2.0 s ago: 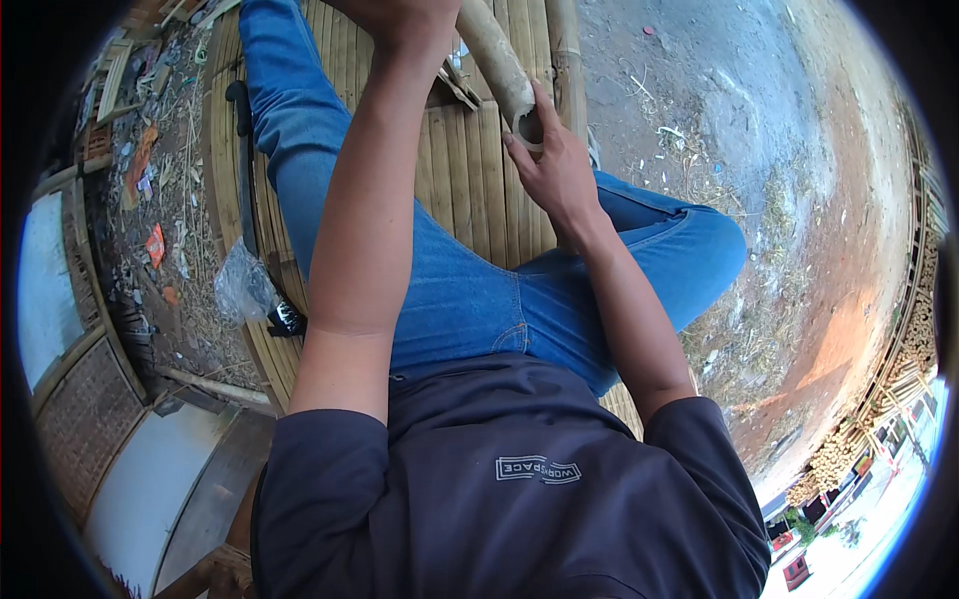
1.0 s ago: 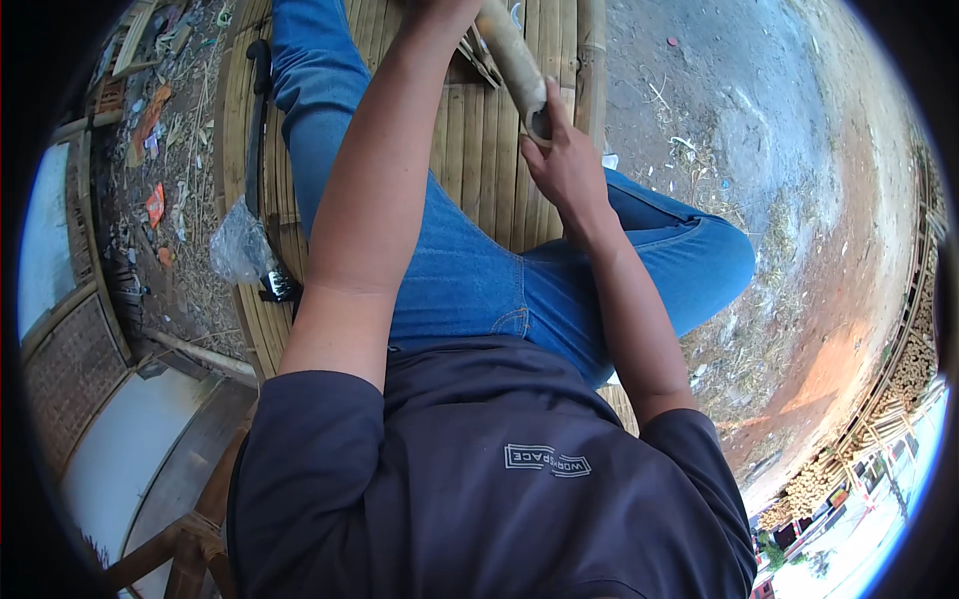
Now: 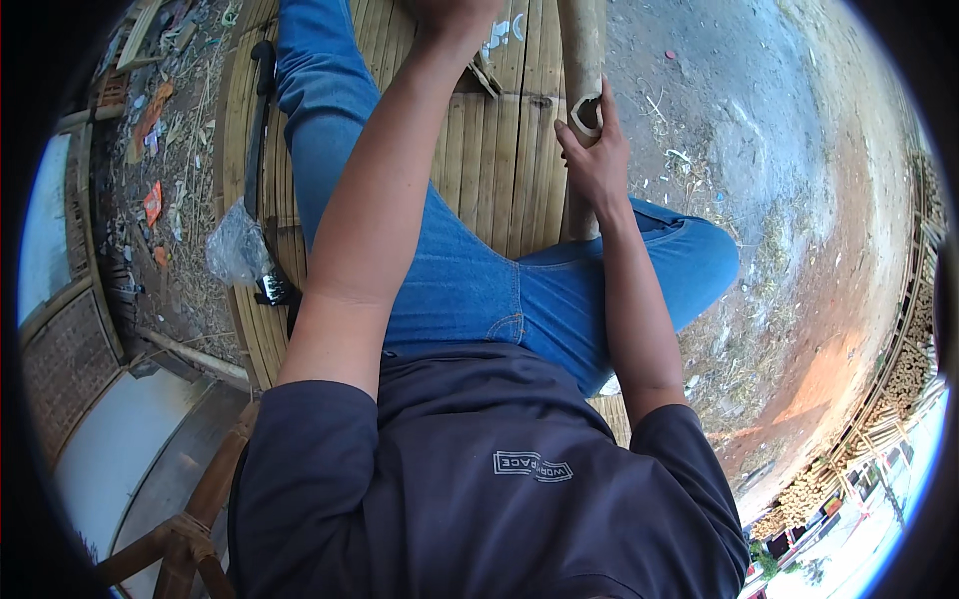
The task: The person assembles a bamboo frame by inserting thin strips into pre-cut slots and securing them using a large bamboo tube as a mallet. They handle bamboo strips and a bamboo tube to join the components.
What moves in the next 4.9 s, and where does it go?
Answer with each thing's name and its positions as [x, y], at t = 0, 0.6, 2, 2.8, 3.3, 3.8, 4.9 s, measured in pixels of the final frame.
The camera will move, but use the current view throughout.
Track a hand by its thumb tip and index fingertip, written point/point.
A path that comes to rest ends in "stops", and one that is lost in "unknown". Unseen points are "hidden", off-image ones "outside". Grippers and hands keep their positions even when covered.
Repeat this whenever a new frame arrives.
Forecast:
thick bamboo tube mallet: [584, 78] [597, 76] [584, 64] [582, 69] [580, 71] [618, 50] [655, 163]
frame of nailed bamboo strips: [481, 72] [485, 70] [447, 54] [451, 49] [477, 60] [546, 57] [556, 219]
left hand: outside outside [475, 5]/outside [452, 68]/[466, 49] [473, 60]/[483, 44] [537, 49]/[541, 25] [549, 236]/[584, 196]
right hand: [556, 124]/[606, 78] [560, 126]/[601, 80] [555, 99]/[584, 81] [557, 100]/[575, 87] [558, 100]/[575, 87] [596, 111]/[602, 67] [621, 297]/[604, 170]

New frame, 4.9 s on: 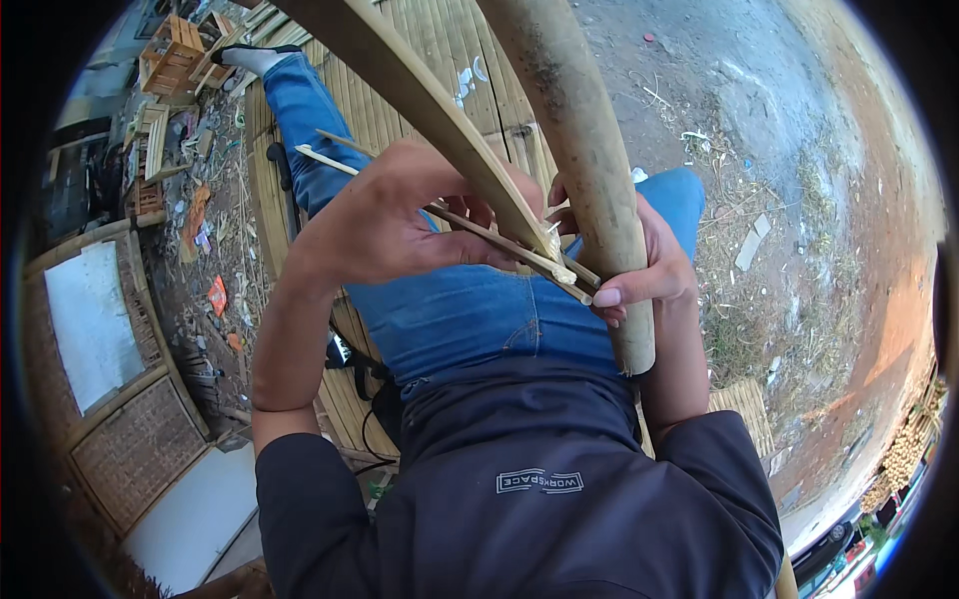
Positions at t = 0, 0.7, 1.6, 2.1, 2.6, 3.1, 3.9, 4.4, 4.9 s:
thick bamboo tube mallet: [593, 157] [600, 189] [691, 175] [785, 218] [588, 244] [615, 197] [681, 91] [691, 68] [664, 91]
frame of nailed bamboo strips: [509, 243] [523, 283] [590, 240] [636, 269] [486, 295] [471, 274] [508, 81] [520, 73] [515, 99]
left hand: [501, 260]/[517, 216] [526, 300]/[549, 271] [573, 256]/[607, 180] [719, 93]/outside [497, 236]/[502, 224] [493, 204]/[491, 204] [566, 46]/[549, 45] [574, 32]/[565, 33] [566, 52]/[558, 52]
right hand: [599, 296]/[556, 182] [605, 315]/[568, 209] [686, 301]/[620, 139] [806, 300]/[665, 92] [583, 264]/[555, 242] [642, 275]/[647, 203] [673, 140]/[696, 100] [682, 105]/[701, 80] [666, 129]/[679, 97]

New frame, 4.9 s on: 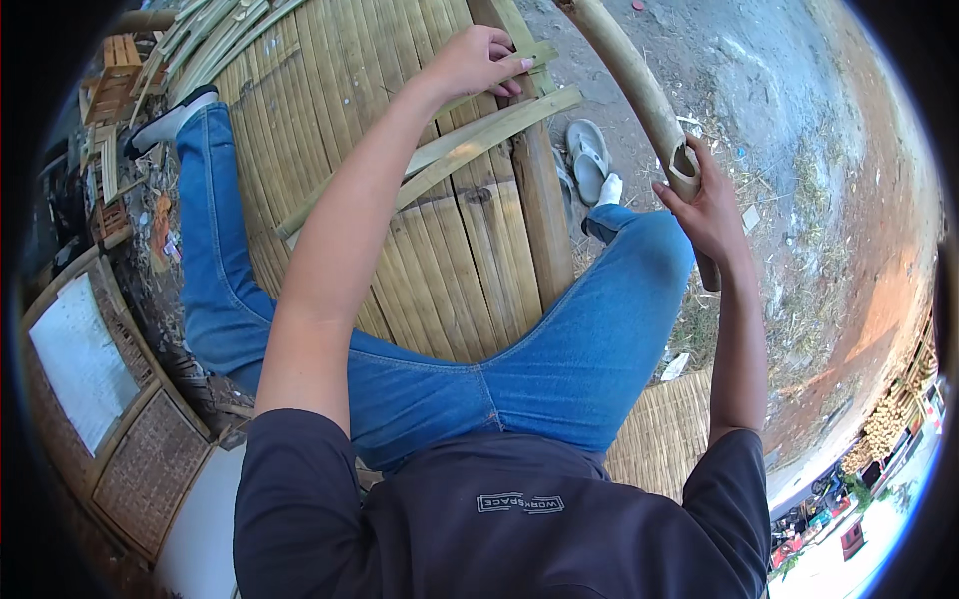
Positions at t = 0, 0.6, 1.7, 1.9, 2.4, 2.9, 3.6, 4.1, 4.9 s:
thick bamboo tube mallet: [662, 127] [629, 107] [640, 109] [629, 117] [645, 108] [644, 96] [614, 74] [628, 45] [648, 82]
left hand: [533, 66]/[523, 59] [507, 84]/[515, 53] [498, 81]/[510, 49] [498, 83]/[512, 51] [501, 82]/[521, 51] [503, 80]/[518, 46] [499, 77]/[518, 44] [501, 78]/[521, 45] [507, 80]/[520, 47]
right hand: [658, 182]/[681, 136] [642, 163]/[656, 109] [648, 174]/[670, 106] [639, 178]/[658, 109] [644, 173]/[662, 105] [639, 155]/[670, 92] [596, 119]/[625, 95] [610, 81]/[636, 62] [631, 128]/[654, 107]

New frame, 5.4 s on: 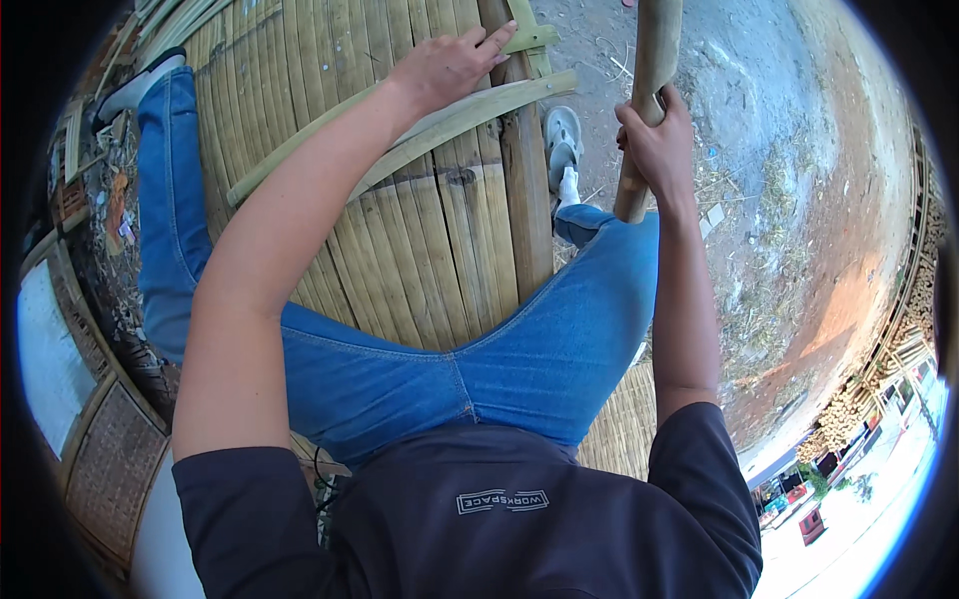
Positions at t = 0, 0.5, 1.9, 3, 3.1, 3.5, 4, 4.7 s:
thick bamboo tube mallet: [653, 67] [568, 71] [603, 100] [559, 108] [579, 117] [564, 85] [559, 111] [563, 106]
frame of nailed bamboo strips: [468, 108] [454, 131] [450, 134] stops
left hand: [495, 60]/[517, 27] [457, 89]/[487, 54] [432, 60]/[421, 42] [404, 55]/[380, 40] [408, 60]/[383, 46] [404, 62]/[379, 50] stops
right hand: [618, 107]/[634, 94] [529, 92]/[545, 68] [591, 150]/[633, 139] [582, 159]/[618, 139] [583, 171]/[622, 155] [570, 141]/[616, 128] [569, 158]/[612, 136] [570, 168]/[614, 151]

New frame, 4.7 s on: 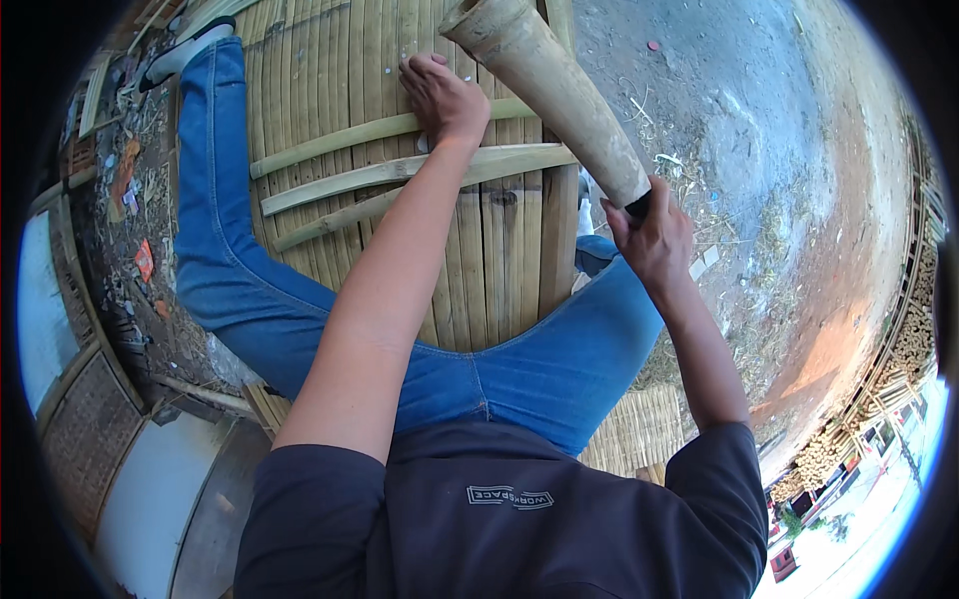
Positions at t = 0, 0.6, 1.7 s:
thick bamboo tube mallet: [602, 147] [620, 127] [646, 121]
right hand: [602, 202]/[641, 191] [613, 178]/[649, 171] [641, 176]/[678, 167]

